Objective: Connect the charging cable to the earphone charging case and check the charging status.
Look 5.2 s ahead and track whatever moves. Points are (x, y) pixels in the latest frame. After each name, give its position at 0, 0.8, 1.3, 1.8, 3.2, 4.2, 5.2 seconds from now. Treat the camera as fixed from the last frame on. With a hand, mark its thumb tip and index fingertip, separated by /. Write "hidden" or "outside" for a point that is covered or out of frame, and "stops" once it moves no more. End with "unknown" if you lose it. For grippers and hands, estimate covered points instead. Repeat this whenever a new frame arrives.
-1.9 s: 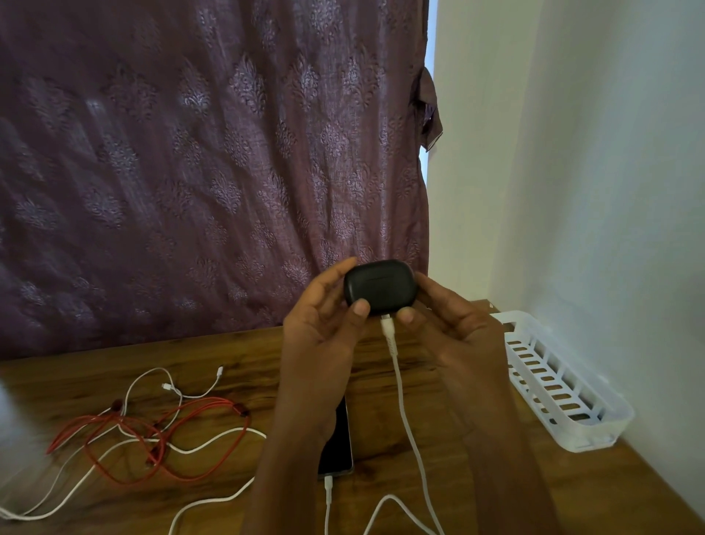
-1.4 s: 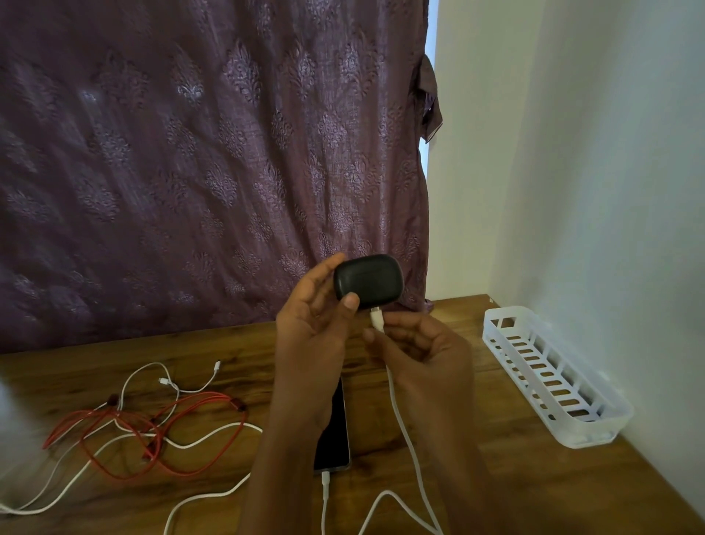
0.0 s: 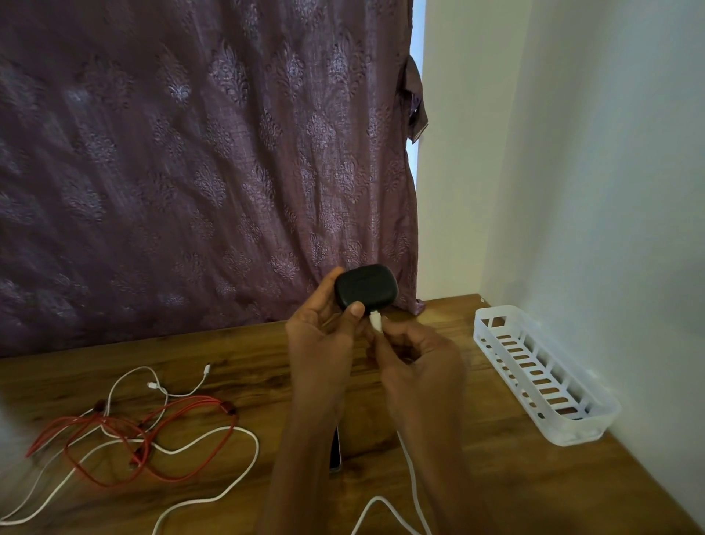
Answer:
black earphone charging case: (367, 288) (316, 244) (350, 278) (342, 282) (353, 292) (365, 310) (359, 314)
white charging cable: (404, 448) (404, 445) (400, 453) (391, 460) (391, 454) (395, 475) (395, 475)
left hand: (361, 306)/(340, 266) (311, 265)/(289, 226) (340, 296)/(327, 256) (337, 303)/(323, 259) (344, 318)/(327, 263) (356, 338)/(340, 282) (349, 341)/(335, 282)
right hand: (371, 328)/(367, 322) (377, 325)/(382, 317) (369, 315)/(358, 327) (359, 316)/(345, 329) (358, 325)/(356, 317) (384, 327)/(400, 288) (379, 333)/(393, 290)

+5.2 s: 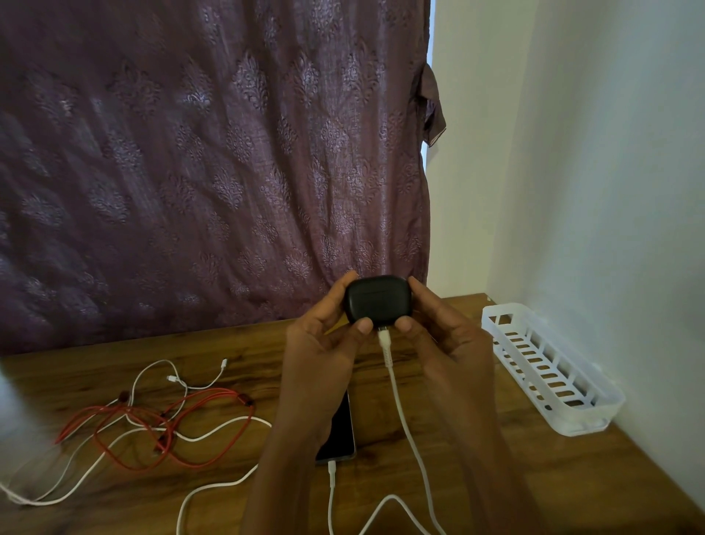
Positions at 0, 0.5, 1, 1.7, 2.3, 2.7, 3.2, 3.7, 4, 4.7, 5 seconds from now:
black earphone charging case: (379, 300) (379, 302) (378, 301) (381, 299) (381, 298) (380, 298) (380, 298) (381, 299) (381, 301) (386, 336) (388, 372)
left hand: (369, 325)/(357, 272) (371, 327)/(357, 273) (369, 326)/(355, 272) (373, 325)/(360, 272) (373, 323)/(359, 270) (373, 324)/(358, 268) (373, 324)/(359, 270) (372, 324)/(359, 270) (372, 327)/(358, 271) (381, 352)/(372, 320) (382, 376)/(371, 351)
right hand: (397, 318)/(411, 278) (396, 318)/(411, 281) (397, 316)/(411, 279) (400, 315)/(414, 280) (398, 314)/(412, 277) (398, 313)/(411, 280) (398, 314)/(413, 279) (399, 316)/(412, 280) (398, 317)/(412, 280) (400, 351)/(408, 321) (399, 380)/(399, 359)

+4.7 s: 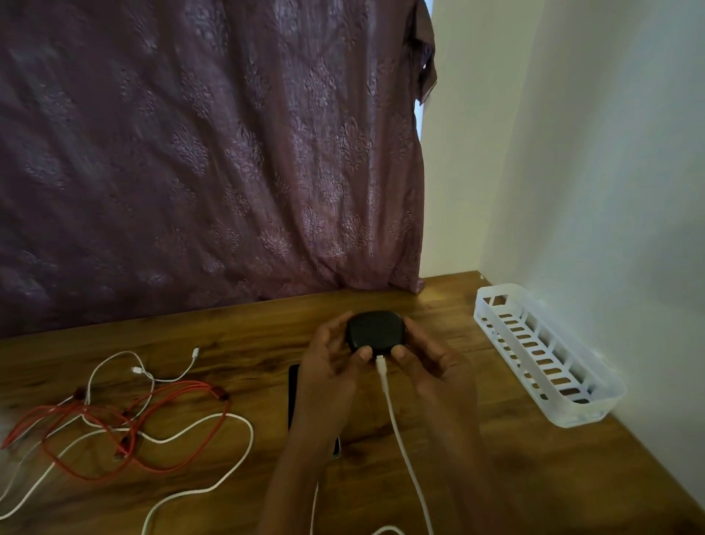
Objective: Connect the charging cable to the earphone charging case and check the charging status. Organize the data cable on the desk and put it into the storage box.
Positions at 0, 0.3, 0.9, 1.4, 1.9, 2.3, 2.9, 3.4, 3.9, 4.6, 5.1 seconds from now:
black earphone charging case: (376, 332) (377, 363) (379, 380) stops
white plastic storage basket: (546, 355) (546, 355) (546, 355) (546, 355) (541, 353) (535, 352) (478, 358) outside outside (240, 492) (239, 489)
left hand: (369, 352)/(360, 314) (370, 369)/(358, 341) (372, 380)/(358, 356) (373, 379)/(354, 348) (540, 372)/(521, 353) (562, 380)/(532, 357) (486, 421)/(482, 379) outside outside outside/(202, 522) outside
right hand: (391, 350)/(400, 315) (389, 372)/(389, 349) (393, 387)/(396, 368) (395, 378)/(404, 363) (598, 376)/(618, 373) (616, 382)/(621, 377) (560, 418)/(568, 397) outside outside outside outside/(286, 523)

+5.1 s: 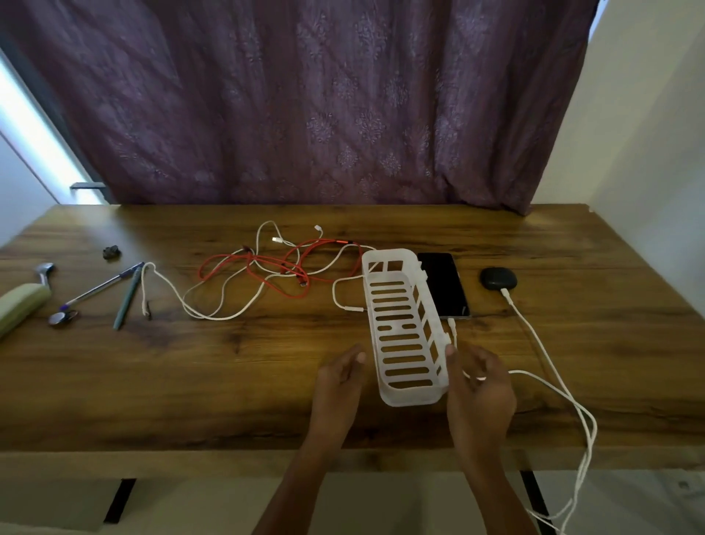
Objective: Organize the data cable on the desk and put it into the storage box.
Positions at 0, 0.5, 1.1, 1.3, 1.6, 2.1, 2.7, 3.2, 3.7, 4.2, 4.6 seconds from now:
white data cable: (280, 275) (280, 275) (284, 277) (268, 295) (253, 188) (264, 223) (252, 219) (257, 182) (230, 170) (254, 207) (262, 201)
left hand: (365, 353)/(377, 340) (231, 322)/(244, 313) (156, 307)/(144, 282) (141, 265)/(93, 241) (164, 224)/(178, 222) (195, 154)/(206, 151) (220, 187)/(236, 195) (172, 135)/(178, 140) (175, 128)/(186, 116) (214, 178)/(235, 184) (182, 148)/(189, 166)
right hand: (452, 347)/(466, 341) (250, 304)/(250, 294) (168, 288)/(173, 281) (168, 245)/(165, 247) (210, 182)/(204, 181) (234, 219)/(237, 206) (195, 178)/(198, 180) (235, 131)/(217, 127) (211, 213)/(218, 221) (198, 169)/(200, 169) (258, 146)/(238, 136)

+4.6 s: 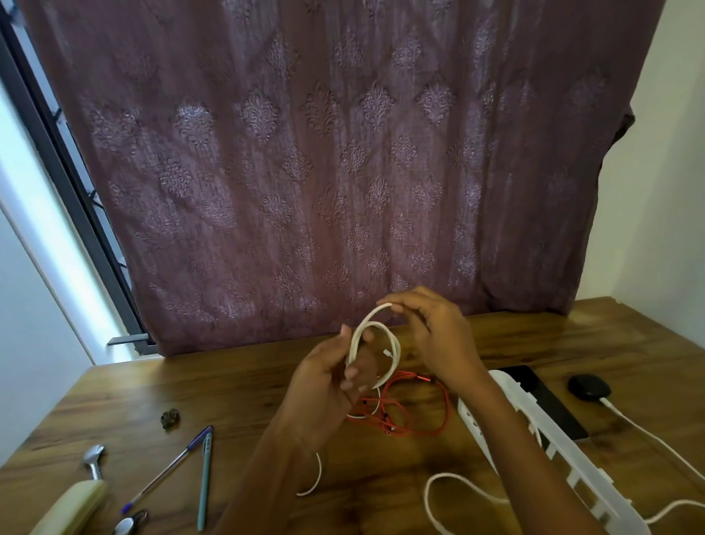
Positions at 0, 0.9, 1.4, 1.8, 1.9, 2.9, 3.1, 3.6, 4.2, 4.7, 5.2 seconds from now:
white data cable: (373, 347) (324, 332) (376, 353) (353, 335) (340, 327) (371, 365) (381, 364) (370, 358) (373, 369) (371, 366) (364, 332)
left hand: (356, 323)/(375, 342) (331, 328)/(345, 334) (362, 331)/(393, 343) (326, 311)/(366, 307) (315, 304)/(351, 297) (366, 334)/(384, 362) (356, 327)/(390, 358) (339, 320)/(363, 344) (350, 333)/(368, 369) (347, 330)/(372, 331) (326, 304)/(358, 307)
right hand: (397, 304)/(377, 297) (367, 368)/(359, 362) (384, 311)/(373, 306) (381, 337)/(366, 336) (374, 352)/(360, 353) (376, 319)/(370, 316) (378, 313)/(367, 308) (387, 346)/(371, 354) (379, 365)/(381, 350) (379, 366)/(374, 342) (365, 343)/(391, 325)

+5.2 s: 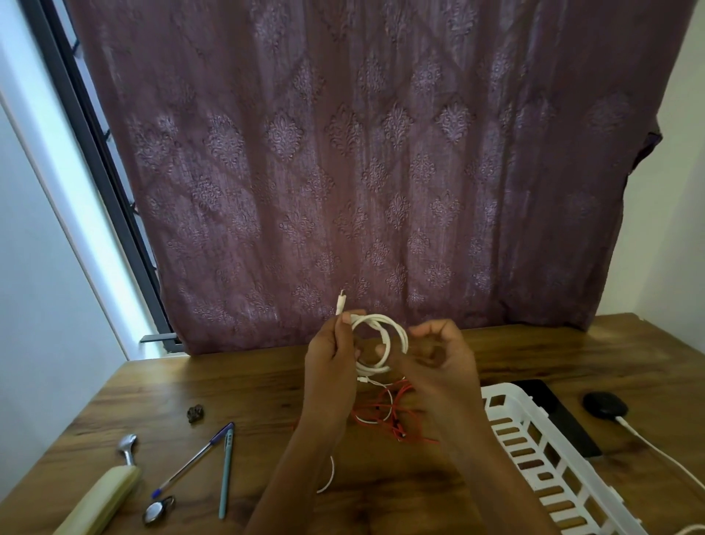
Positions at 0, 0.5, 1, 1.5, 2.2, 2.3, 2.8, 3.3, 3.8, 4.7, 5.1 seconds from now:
white data cable: (377, 342) (381, 356) (361, 357) (367, 369) (382, 381) (385, 381) (378, 372) (382, 372) (370, 359) (370, 347) (380, 358)
left hand: (343, 314)/(372, 318) (342, 326)/(368, 322) (325, 332)/(353, 326) (342, 348)/(368, 352) (367, 343)/(390, 341) (366, 343)/(392, 346) (355, 338)/(378, 339) (363, 343)/(382, 346) (351, 331)/(369, 329) (346, 335)/(362, 326) (368, 347)/(380, 329)
right hand: (378, 352)/(403, 336) (398, 331)/(408, 360) (412, 346)/(394, 341) (380, 358)/(373, 340) (402, 345)/(395, 348) (403, 342)/(395, 343) (383, 360)/(380, 350) (390, 361)/(407, 349) (384, 355)/(381, 350) (367, 355)/(361, 370) (393, 334)/(391, 370)

